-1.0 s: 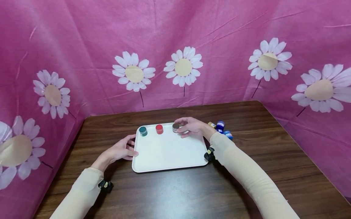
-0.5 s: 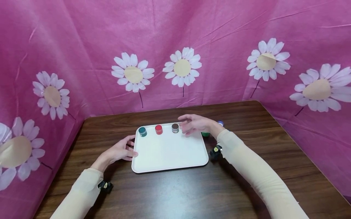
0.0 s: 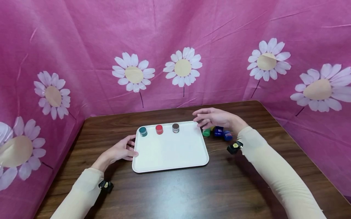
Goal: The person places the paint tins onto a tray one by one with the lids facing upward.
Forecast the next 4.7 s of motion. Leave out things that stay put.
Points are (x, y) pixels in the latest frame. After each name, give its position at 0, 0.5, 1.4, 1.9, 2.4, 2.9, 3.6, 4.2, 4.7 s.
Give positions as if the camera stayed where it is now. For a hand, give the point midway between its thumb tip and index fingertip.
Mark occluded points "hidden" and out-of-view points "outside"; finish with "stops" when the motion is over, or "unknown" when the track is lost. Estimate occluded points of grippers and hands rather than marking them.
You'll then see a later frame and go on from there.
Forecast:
right hand: (199, 116) (218, 118) (225, 120) (224, 122) (224, 122) (224, 122) (224, 123) (225, 122) (227, 121)

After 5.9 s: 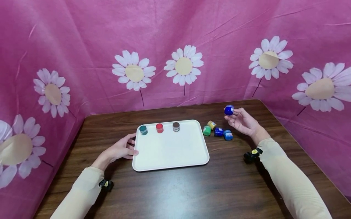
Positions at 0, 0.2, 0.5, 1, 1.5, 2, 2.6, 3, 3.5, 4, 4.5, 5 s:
dark blue paint tin: (229, 110) (227, 111) (223, 111) (214, 110) (205, 110) (198, 110) (195, 113) (193, 120) (192, 124) (192, 122) (192, 125) (192, 125)
right hand: (235, 109) (234, 109) (231, 110) (222, 109) (211, 108) (204, 108) (199, 111) (196, 119) (194, 124) (194, 123) (194, 126) (195, 126)

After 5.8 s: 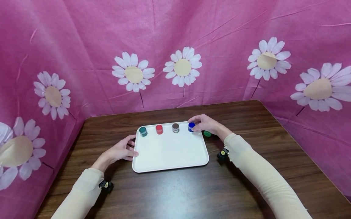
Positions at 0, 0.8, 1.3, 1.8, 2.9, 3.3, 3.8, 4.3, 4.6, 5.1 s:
light green paint tin: (207, 134) (207, 134) (209, 132) (208, 132) (206, 132) (206, 132) (206, 132) (205, 129) (204, 128) (196, 127)
right hand: (193, 127) (206, 122) (211, 132) (211, 134) (209, 134) (209, 134) (209, 134) (207, 130) (205, 130) (198, 128)

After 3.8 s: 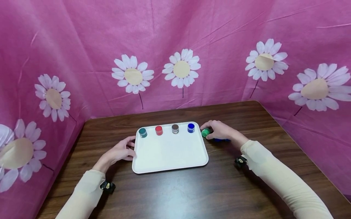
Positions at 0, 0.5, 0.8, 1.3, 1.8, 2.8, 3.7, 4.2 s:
light green paint tin: (205, 133) (204, 129) (203, 128) (195, 127) (180, 131) (158, 144) (148, 149) (146, 151)
right hand: (208, 134) (206, 131) (204, 130) (197, 129) (181, 133) (157, 149) (147, 154) (146, 156)

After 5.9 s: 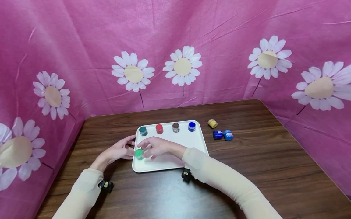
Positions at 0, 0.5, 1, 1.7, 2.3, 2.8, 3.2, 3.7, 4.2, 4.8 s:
dark blue paint tin: (218, 135) (218, 135) (218, 135) (213, 141) (210, 142) (210, 142) (211, 142) (210, 142) (210, 142) (195, 134)
right hand: (142, 154) (182, 136) (216, 136) (215, 143) (211, 145) (211, 145) (213, 145) (212, 145) (212, 144) (196, 137)

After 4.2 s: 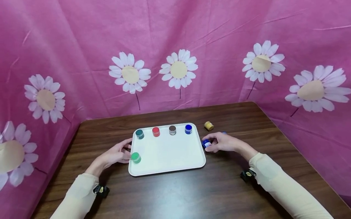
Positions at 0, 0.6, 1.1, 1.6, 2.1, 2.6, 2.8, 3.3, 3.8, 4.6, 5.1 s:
dark blue paint tin: (206, 144) (191, 136) (168, 137) (157, 141) (158, 144) (158, 146) (157, 148) (157, 152) stops
right hand: (208, 146) (193, 140) (168, 140) (157, 145) (158, 148) (158, 150) (157, 153) (156, 155) (156, 155) (157, 156) (168, 145)

